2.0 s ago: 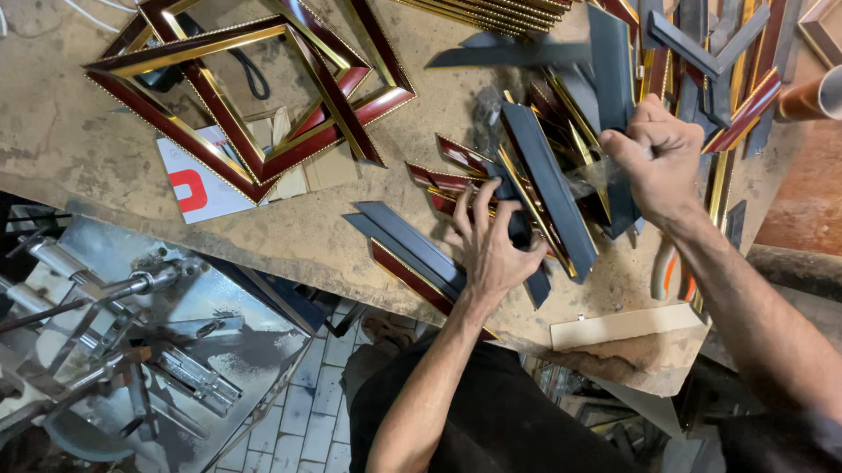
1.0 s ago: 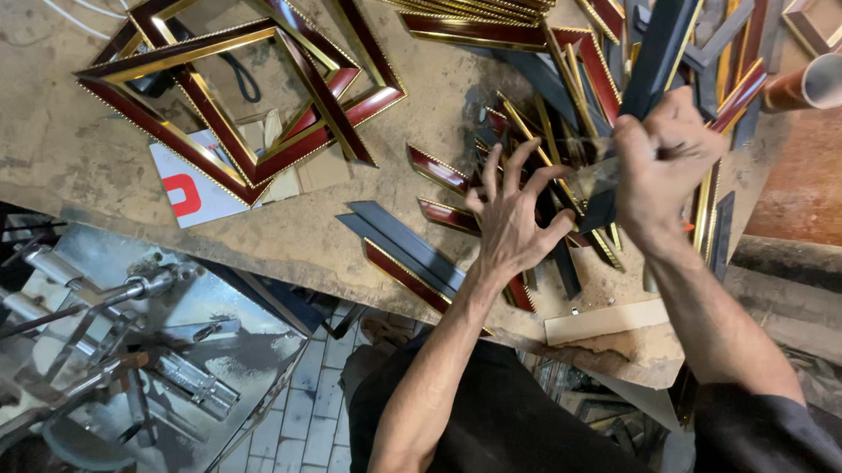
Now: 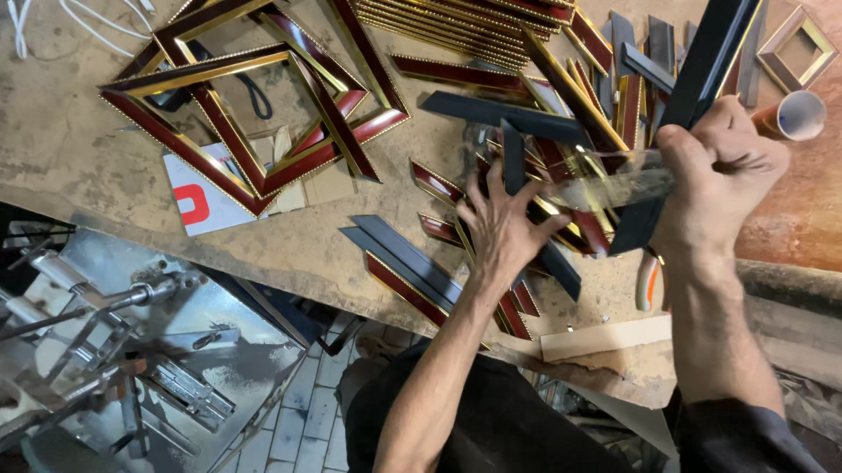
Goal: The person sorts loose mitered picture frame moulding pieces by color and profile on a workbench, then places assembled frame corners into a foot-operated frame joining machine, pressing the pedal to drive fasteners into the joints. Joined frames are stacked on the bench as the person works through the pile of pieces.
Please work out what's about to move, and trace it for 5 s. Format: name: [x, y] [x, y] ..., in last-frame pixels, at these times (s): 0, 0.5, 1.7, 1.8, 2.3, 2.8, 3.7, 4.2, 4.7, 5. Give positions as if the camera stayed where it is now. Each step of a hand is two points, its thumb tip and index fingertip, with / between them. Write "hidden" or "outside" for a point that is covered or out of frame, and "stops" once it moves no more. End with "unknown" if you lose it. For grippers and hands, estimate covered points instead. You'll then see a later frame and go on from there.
black-backed moulding piece: [687, 112] [700, 133] [658, 143] [680, 140] [805, 175] outside [712, 191] [771, 301] [796, 361] [651, 220]
clear packing tape: [612, 184] [643, 194] [628, 228] [643, 226] [713, 259] [754, 270] [668, 279] [722, 318] [723, 302] [591, 207]
bundle of red, gold and grey moulding pieces: [520, 204] [514, 209] [518, 194] [523, 193] [522, 195] [524, 189] [523, 201] [529, 196] [518, 173] [502, 178]
left hand: [577, 222]/[554, 188] [530, 205]/[504, 174] [588, 236]/[585, 157] [570, 248]/[581, 164] [551, 223]/[559, 159] [562, 169]/[538, 151] [584, 228]/[589, 175] [578, 188]/[574, 153] [519, 134]/[545, 123] [474, 152]/[496, 133]
right hand: [664, 135]/[684, 177] [771, 104]/[749, 124] [679, 202]/[703, 239] [697, 198]/[716, 242] [841, 267]/[828, 292] outside [780, 269]/[748, 290] [792, 315]/[762, 332] outside/[808, 335] [636, 220]/[644, 244]

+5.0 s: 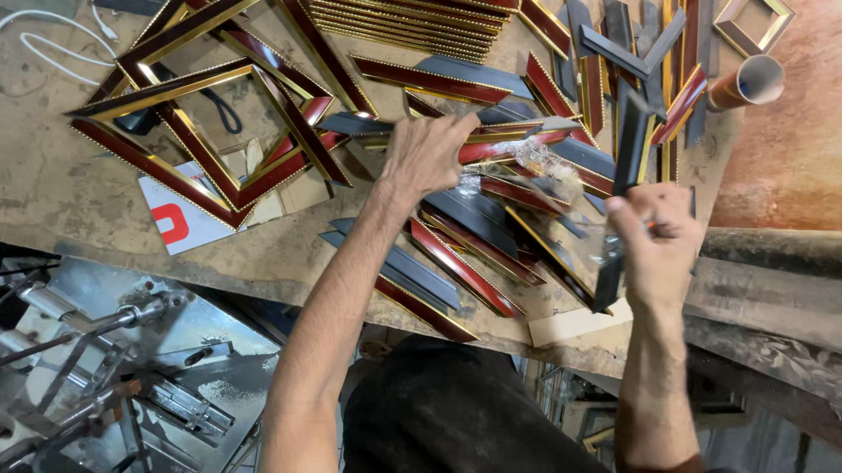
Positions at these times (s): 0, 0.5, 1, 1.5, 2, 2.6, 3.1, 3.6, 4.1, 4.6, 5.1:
black-backed moulding piece: [622, 197] [530, 246] [530, 245] [530, 245] hidden hidden hidden hidden hidden hidden hidden
clear packing tape: [566, 191] [510, 178] [539, 189] [504, 195] [534, 205] [577, 253] [585, 216] [547, 195] [501, 222] [522, 251] [512, 257]
bundle of red, gold and grey moulding pieces: [480, 171] [484, 178] [483, 185] [479, 184] [481, 171] [475, 188] [483, 186] [474, 185] stops
red and gold moulding piece: hidden hidden hidden hidden hidden [538, 235] [505, 193] [538, 145] [542, 173] [440, 118] [478, 196]
grey-backed moulding piece: hidden hidden hidden hidden hidden hidden hidden hidden hidden [480, 267] [535, 246]
left hand: [450, 147]/[469, 127] [459, 172]/[477, 123] [466, 184]/[491, 132] [439, 175]/[456, 147] [469, 142]/[479, 123] [457, 196]/[448, 157] [469, 196]/[455, 148] [454, 204]/[446, 194] [432, 178]/[427, 182] [407, 199]/[378, 177] [537, 320]/[531, 261]
right hand: [609, 199]/[620, 222] [510, 160]/[529, 163] [543, 175]/[559, 160] [515, 193]/[528, 195] [547, 220]/[558, 232] [634, 247]/[628, 265] [657, 211]/[643, 236] [573, 192]/[611, 231] [594, 225]/[598, 234] [707, 266]/[714, 266] [682, 237]/[677, 246]

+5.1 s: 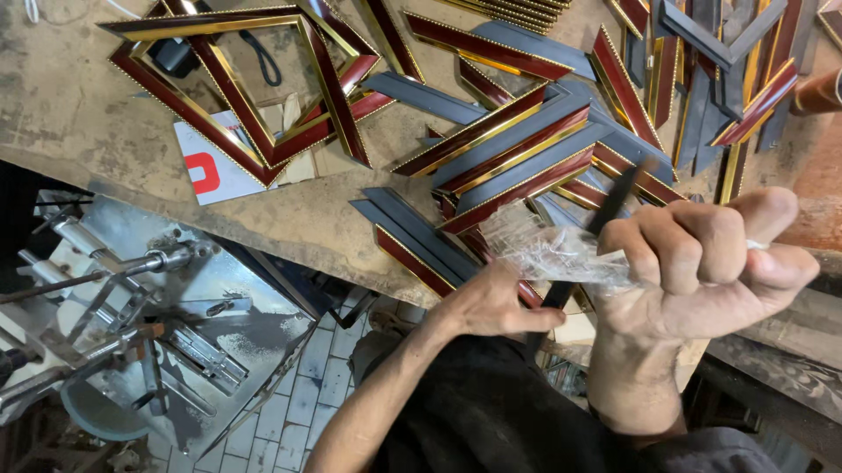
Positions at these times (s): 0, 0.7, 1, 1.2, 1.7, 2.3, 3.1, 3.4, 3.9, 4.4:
clear packing tape: [553, 250] [706, 257] [769, 260] [772, 251] [769, 303] outside hidden hidden hidden hidden
bundle of red, gold and grey moulding pieces: [513, 164] [513, 164] [513, 164] [513, 164] [513, 164] [513, 164] [513, 164] [513, 164] [511, 174] [503, 205]
grey-backed moulding piece: [588, 243] [446, 200] [523, 206] [465, 201] [465, 201] [465, 201] [465, 201] [465, 201] [452, 176] hidden
gold-edged moulding piece: [629, 177] [629, 177] [629, 177] [629, 177] [618, 257] [621, 355] [314, 382] [396, 429] [403, 293] [428, 269]
left hand: [566, 317]/[567, 255] [424, 249]/[406, 225] [503, 210]/[514, 171] [569, 274]/[599, 221] [556, 219]/[566, 215] [528, 203]/[538, 209] [266, 296]/[285, 298] [426, 355]/[423, 358] [437, 278]/[419, 260] [471, 253]/[414, 268]
right hand: [752, 251]/[743, 260] [818, 338]/[811, 341] [803, 326]/[797, 327] [760, 347]/[757, 345] [774, 348]/[772, 347] outside outside [620, 425]/[617, 410] [512, 205]/[456, 91] [497, 194]/[521, 140]

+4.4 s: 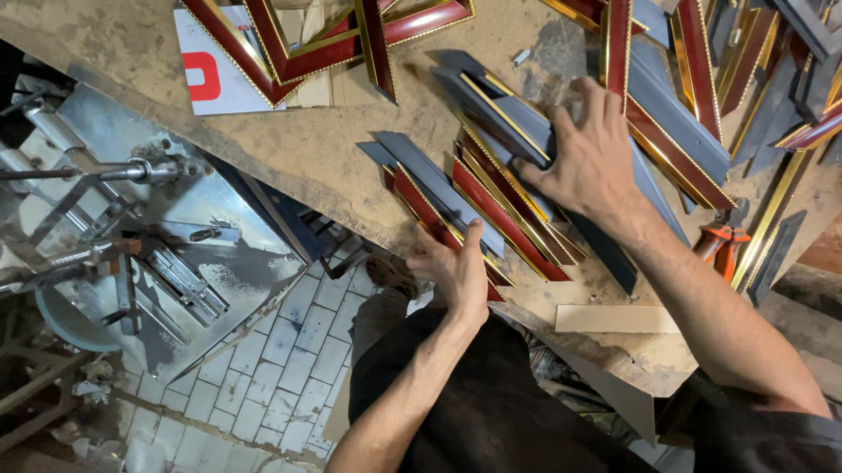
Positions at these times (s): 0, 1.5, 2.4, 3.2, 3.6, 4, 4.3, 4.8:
bundle of red, gold and grey moulding pieces: [526, 177] [549, 162] [484, 185] [487, 169] [490, 173] [480, 167] stops
handful of long moulding pieces: hidden [652, 135] [652, 135] [652, 135] [652, 135] [615, 115] [614, 115] [773, 171]
left hand: [481, 223]/[417, 230] [564, 207]/[536, 113] [483, 159]/[450, 150] [519, 202]/[489, 136] [540, 214]/[548, 160] [529, 203]/[530, 170] [523, 199]/[524, 169] [520, 198]/[521, 166]
right hand: [521, 165]/[560, 108] [536, 219]/[576, 119] [475, 197]/[508, 149] [574, 256]/[596, 227] [542, 178]/[545, 160] [571, 150]/[635, 69] [576, 140]/[618, 95] [714, 159]/[827, 114]

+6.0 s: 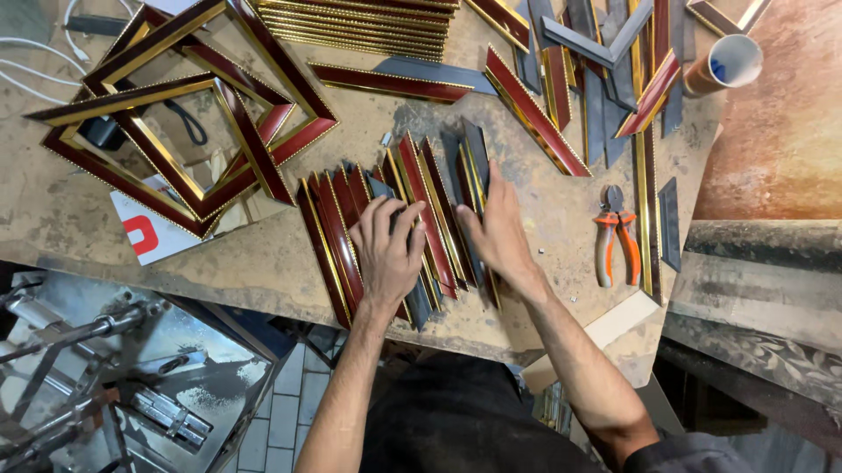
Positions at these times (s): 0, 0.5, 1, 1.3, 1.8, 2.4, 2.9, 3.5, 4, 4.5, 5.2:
bundle of red, gold and grey moulding pieces: [382, 234] [391, 235] [391, 235] [391, 235] [391, 235] [418, 228] [492, 197] [467, 224] stops
small bunch of red and grey moulding pieces: [405, 80] [405, 80] [407, 84] [405, 90] [437, 80] [536, 124] [566, 155] hidden hidden hidden hidden
red and gold mitered frame side: hidden hidden hidden hidden hidden hidden hidden [452, 210] [132, 445] [155, 392] [151, 396]
red and gold mitered frame side: hidden hidden hidden hidden hidden hidden hidden [448, 237] [234, 366] [196, 338] [197, 344]
left hand: [423, 225]/[419, 203] [330, 260]/[315, 247] [319, 263]/[315, 253] [327, 260]/[322, 250] [325, 256]/[325, 248] [375, 225]/[328, 218] [419, 222]/[394, 202] [380, 315]/[403, 302] [206, 439]/[166, 436] [197, 394]/[171, 389] [199, 392]/[181, 389]
right hand: [461, 202]/[497, 152] [533, 141]/[576, 93] [446, 130]/[444, 85] [427, 119]/[440, 67] [482, 116]/[496, 78] [529, 184]/[540, 156] [567, 198]/[610, 175] [471, 229]/[454, 221] [297, 354]/[276, 342] [237, 335]/[217, 326] [236, 337]/[209, 330]

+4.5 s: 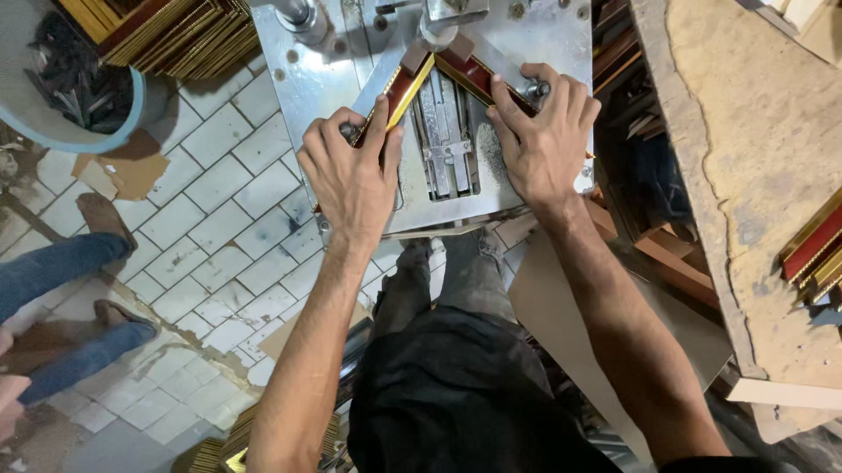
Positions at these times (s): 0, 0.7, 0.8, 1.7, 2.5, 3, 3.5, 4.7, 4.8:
red and gold mitered frame side: [399, 95] [402, 96] [404, 90] outside stops
red and gold mitered frame side: [484, 81] [486, 89] [483, 82] [838, 134] stops
red and gold mitered frame side: hidden hidden hidden hidden [626, 270] [395, 166] [401, 92] [399, 157] [372, 192]
red and gold mitered frame side: hidden hidden hidden hidden [639, 209] [507, 168] [484, 81] [471, 135] [445, 186]
left hand: [400, 134]/[382, 102] [400, 134]/[386, 112] [400, 132]/[388, 110] [556, 250]/[579, 243] [629, 247]/[679, 242] [373, 203]/[359, 190] [394, 147]/[378, 123] [402, 188]/[386, 170] [416, 223]/[416, 191]
right hand: [494, 117]/[499, 88] [494, 117]/[491, 85] [492, 115]/[490, 82] [802, 213]/outside [657, 241]/[649, 211] [539, 186]/[533, 166] [510, 131]/[514, 102] [489, 159]/[510, 119] [469, 206]/[482, 173]

